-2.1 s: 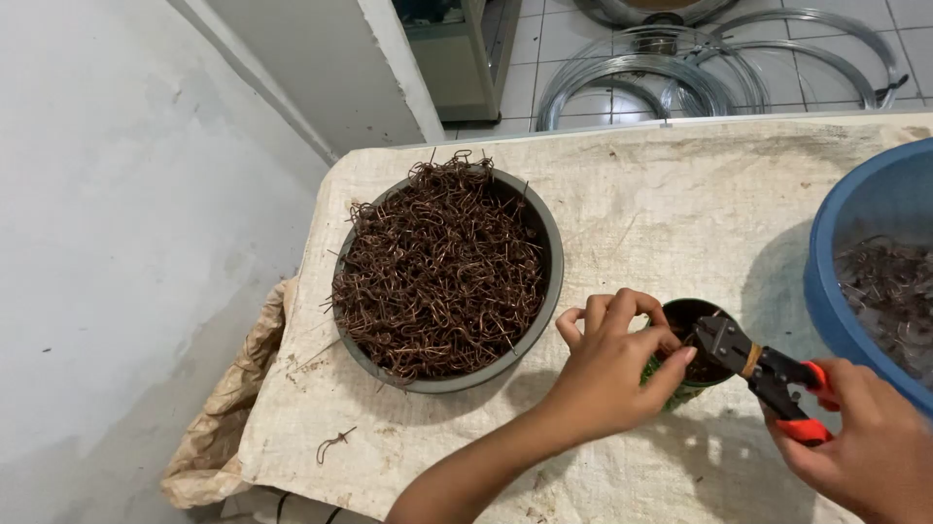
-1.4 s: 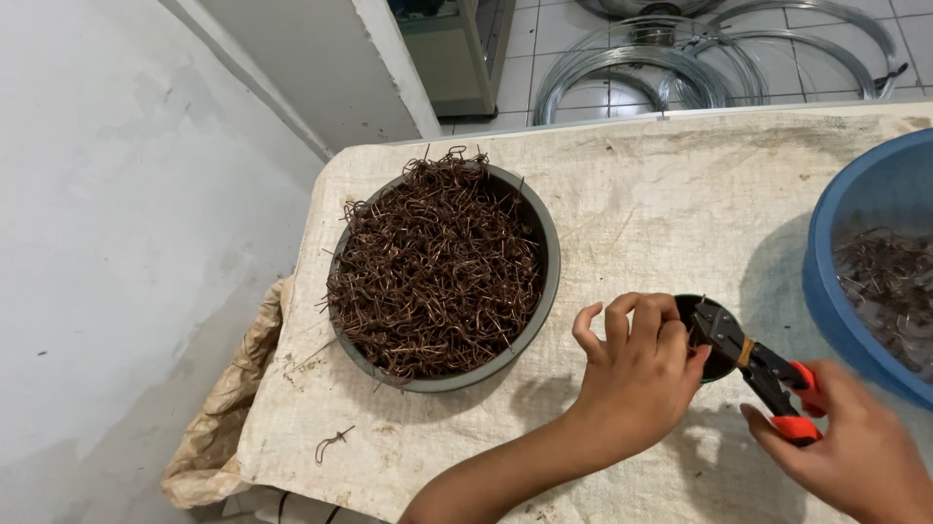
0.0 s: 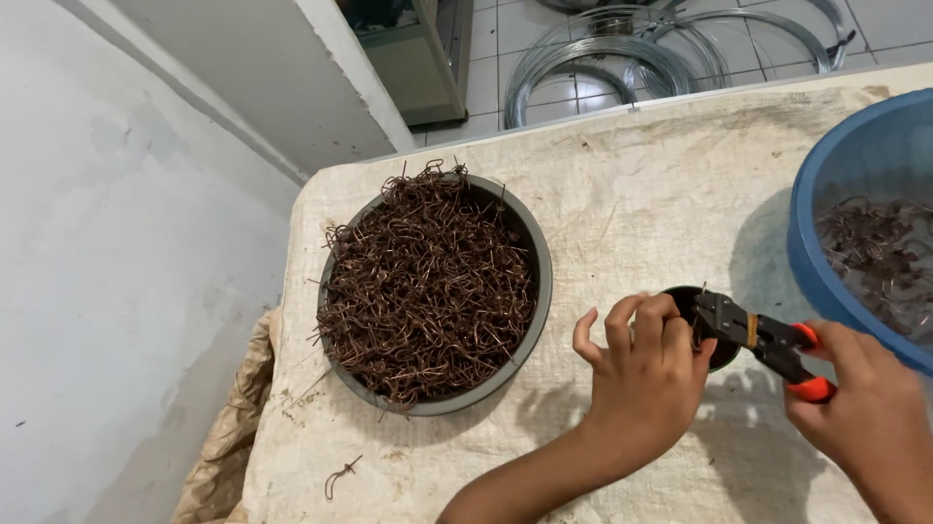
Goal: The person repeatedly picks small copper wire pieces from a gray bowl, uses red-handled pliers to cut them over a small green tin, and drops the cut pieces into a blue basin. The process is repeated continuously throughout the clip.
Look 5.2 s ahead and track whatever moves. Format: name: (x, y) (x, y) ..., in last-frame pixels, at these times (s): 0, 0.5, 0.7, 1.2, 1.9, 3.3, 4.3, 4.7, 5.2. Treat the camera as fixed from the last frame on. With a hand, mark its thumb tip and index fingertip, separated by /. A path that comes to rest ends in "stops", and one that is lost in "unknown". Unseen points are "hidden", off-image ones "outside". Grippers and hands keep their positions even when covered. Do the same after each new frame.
red-handled black cutting pliers: (774, 342) (763, 337) (757, 334) (767, 330) (823, 435) (780, 327) (781, 316) (782, 319) (779, 325)
small bent copper wire piece: (698, 313) (691, 305) (682, 302) (684, 295) hidden hidden hidden hidden hidden
small bent copper wire piece: hidden hidden hidden hidden hidden hidden (471, 219) (610, 243) (663, 259)
left hand: (710, 346)/(678, 343) (701, 337)/(672, 332) (702, 341)/(673, 335) (681, 322)/(658, 320) outside (484, 225)/(495, 222) (465, 220)/(451, 182) (613, 244)/(604, 224) (664, 254)/(661, 229)
right hand: (817, 390)/(807, 327) (778, 360)/(797, 332) (792, 361)/(803, 344) (762, 366)/(787, 334) (772, 354)/(778, 365) (753, 347)/(773, 363) (755, 346)/(779, 364) (757, 347)/(784, 370) (751, 350)/(769, 364)

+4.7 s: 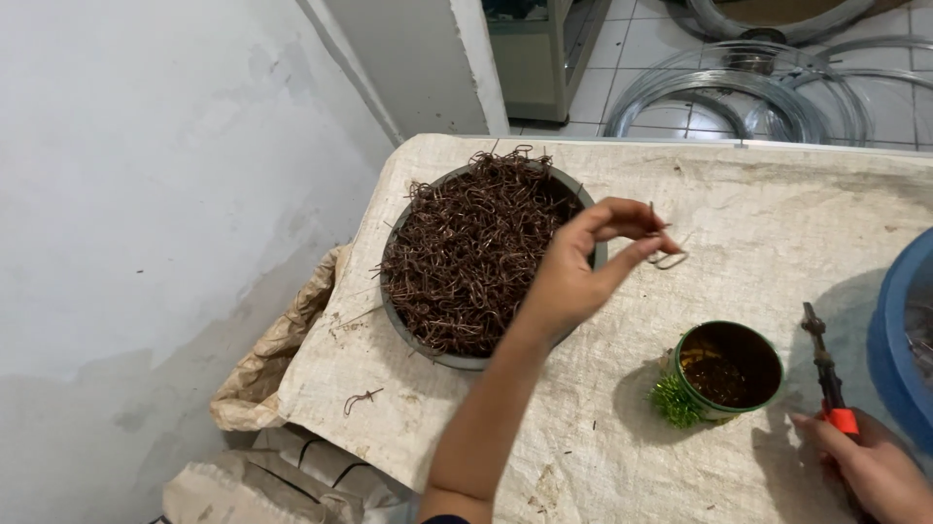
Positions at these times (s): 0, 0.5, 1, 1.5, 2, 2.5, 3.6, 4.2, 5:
red-handled black cutting pliers: (834, 394) (827, 397) (825, 395) (822, 396) (821, 396) (820, 398) (816, 423) stops
small bent copper wire piece: (660, 245) (709, 275) (706, 283) (717, 304) (728, 321) (735, 327) (742, 317) (753, 322) (765, 322)
left hand: (663, 246)/(660, 226) (712, 270)/(716, 247) (706, 278)/(722, 264) (712, 307)/(730, 289) (721, 321)/(741, 309) (729, 327)/(751, 316) (739, 332)/(748, 291) (750, 341)/(761, 297) (745, 349)/(779, 298)
right hand: (796, 414)/(820, 446) (788, 412)/(804, 434) (785, 414)/(802, 436) (780, 412)/(801, 434) (776, 411)/(801, 432) (776, 410)/(799, 431) (777, 449)/(817, 451) (770, 455)/(800, 450) (771, 453)/(790, 441)

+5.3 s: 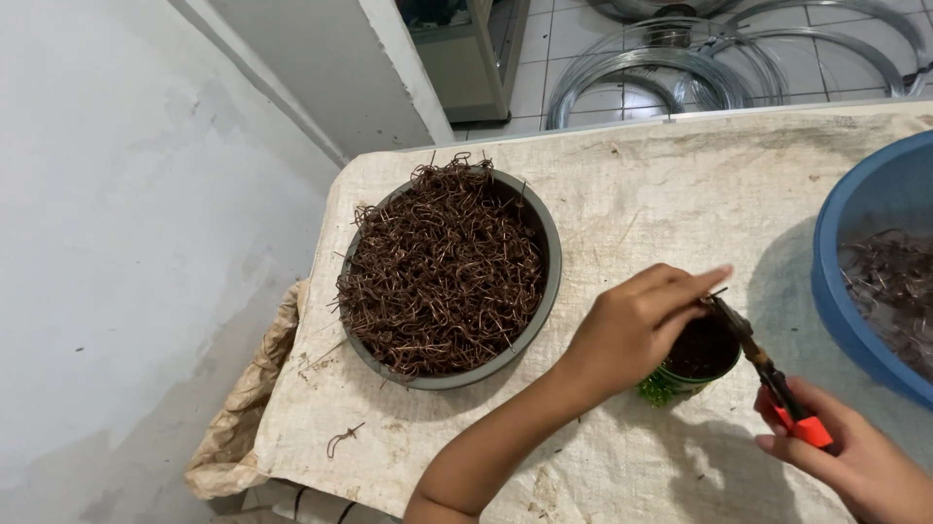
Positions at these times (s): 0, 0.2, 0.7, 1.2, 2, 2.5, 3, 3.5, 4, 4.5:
red-handled black cutting pliers: (778, 389) (784, 395) (800, 396) (807, 409) (795, 415) (792, 414) (793, 410) (777, 409) stops
small bent copper wire piece: (711, 295) (692, 279) (698, 278) (712, 288) (722, 297) (706, 296) (710, 301) (726, 315) (728, 313) (731, 309)
left hand: (696, 318)/(724, 268) (682, 299)/(718, 254) (709, 280)/(763, 260) (722, 288)/(799, 285) (732, 302)/(827, 302) (700, 332)/(710, 255) (711, 330)/(722, 288) (724, 329)/(732, 307) (718, 324)/(731, 292) (724, 323)/(738, 292)
right hand: (754, 430)/(769, 387) (780, 449)/(756, 438) (785, 450)/(778, 422) (809, 468)/(785, 438) (779, 464)/(785, 458) (790, 459)/(772, 449) (797, 476)/(778, 457) (764, 471)/(764, 453) (761, 453)/(764, 453) (779, 450)/(761, 451)

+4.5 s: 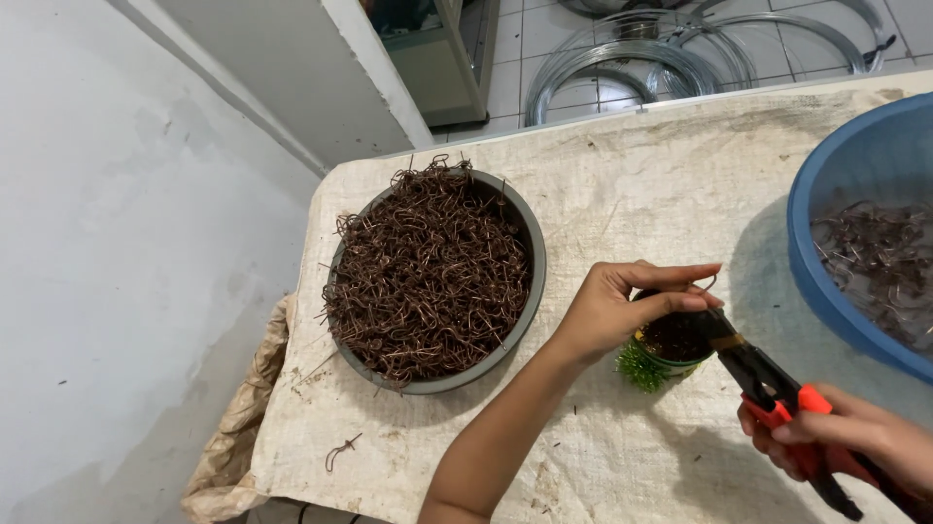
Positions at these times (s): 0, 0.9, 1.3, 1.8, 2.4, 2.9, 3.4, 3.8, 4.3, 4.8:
red-handled black cutting pliers: (761, 377) (769, 378) (768, 375) (766, 353) (772, 348) (763, 343) (750, 341) (783, 344) (784, 328) (793, 310)
small bent copper wire piece: (707, 288) (715, 296) (721, 299) (704, 288) (692, 311) (689, 307) (677, 314) (669, 297) (889, 232) hidden
left hand: (701, 303)/(713, 271) (704, 314)/(723, 280) (707, 314)/(728, 284) (687, 327)/(689, 293) (675, 339)/(686, 329) (659, 337)/(674, 331) (677, 335)/(672, 319) (658, 313)/(659, 294) (879, 253)/(905, 209) (646, 239)/(663, 237)
right hand: (767, 424)/(750, 427) (769, 427)/(764, 435) (757, 419)/(766, 428) (768, 396)/(773, 374) (798, 388)/(792, 339) (773, 367)/(785, 327) (789, 368)/(792, 355) (762, 370)/(784, 362) (751, 342)/(769, 360) (762, 339)/(793, 377)

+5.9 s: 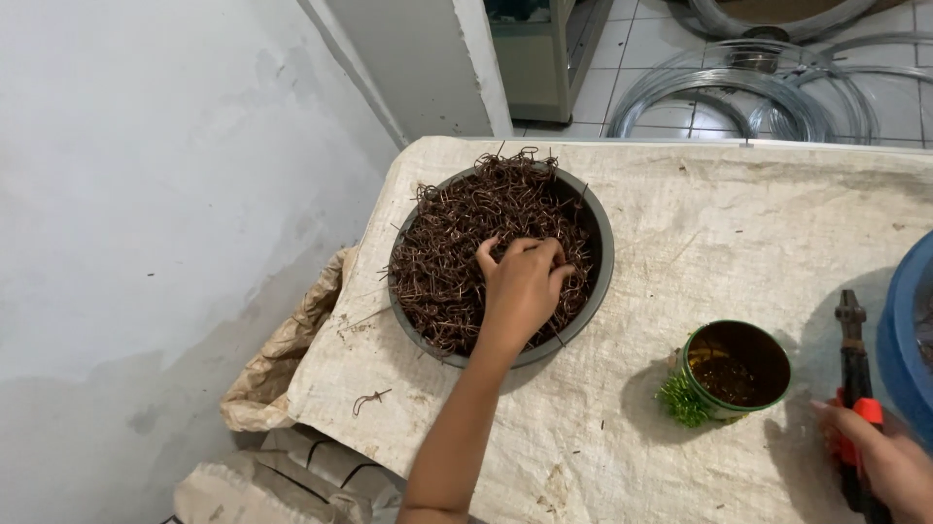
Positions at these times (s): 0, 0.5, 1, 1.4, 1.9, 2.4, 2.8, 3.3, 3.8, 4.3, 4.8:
red-handled black cutting pliers: (856, 378) (859, 377) (860, 377) (854, 376) (850, 393) (827, 399) (822, 407) (821, 412) (815, 408) (818, 415) (825, 411)
small bent copper wire piece: hidden (557, 236) (532, 209) (611, 243) (759, 299) (772, 324) (772, 337) (770, 341) (768, 337) (771, 342) (767, 345)
left hand: (572, 270)/(562, 267) (543, 234)/(540, 217) (524, 198)/(527, 195) (587, 204)/(587, 204) (761, 259)/(753, 260) (781, 285)/(774, 280) (776, 297)/(775, 288) (778, 302)/(773, 297) (770, 361)/(772, 375) (770, 363)/(757, 383) (761, 364)/(754, 385)
right hand: (817, 399)/(824, 412) (820, 402)/(829, 424) (823, 401)/(830, 420) (814, 401)/(830, 448) (808, 420)/(835, 426) (797, 442)/(821, 414) (793, 440)/(813, 419) (801, 445)/(818, 423) (802, 450)/(827, 416) (794, 453)/(821, 418) (818, 456)/(840, 420)

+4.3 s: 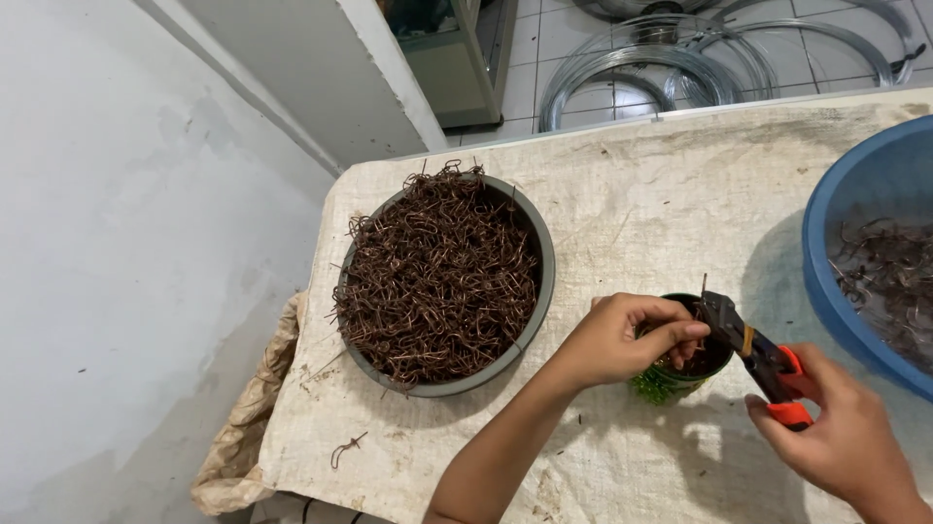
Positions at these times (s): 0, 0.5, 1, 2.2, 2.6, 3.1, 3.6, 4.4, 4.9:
red-handled black cutting pliers: (765, 364) (772, 358) (758, 351) (755, 337) (755, 343) (743, 339) (765, 357) (788, 370) (786, 368)
small bent copper wire piece: (701, 311) (699, 314) (685, 311) (682, 308) (687, 313) (671, 306) (672, 306) (689, 296) hidden
left hand: (703, 332)/(697, 353) (697, 334)/(696, 355) (686, 329)/(682, 349) (687, 321)/(674, 350) (689, 330)/(679, 353) (677, 320)/(661, 347) (678, 322)/(663, 348) (697, 316)/(678, 323) (904, 277)/outside
right hand: (753, 406)/(769, 366) (775, 402)/(787, 363) (758, 388)/(788, 336) (765, 362)/(773, 344) (761, 363)/(776, 360) (746, 375)/(748, 361) (755, 397)/(768, 389) (764, 408)/(757, 382) (769, 395)/(760, 391)

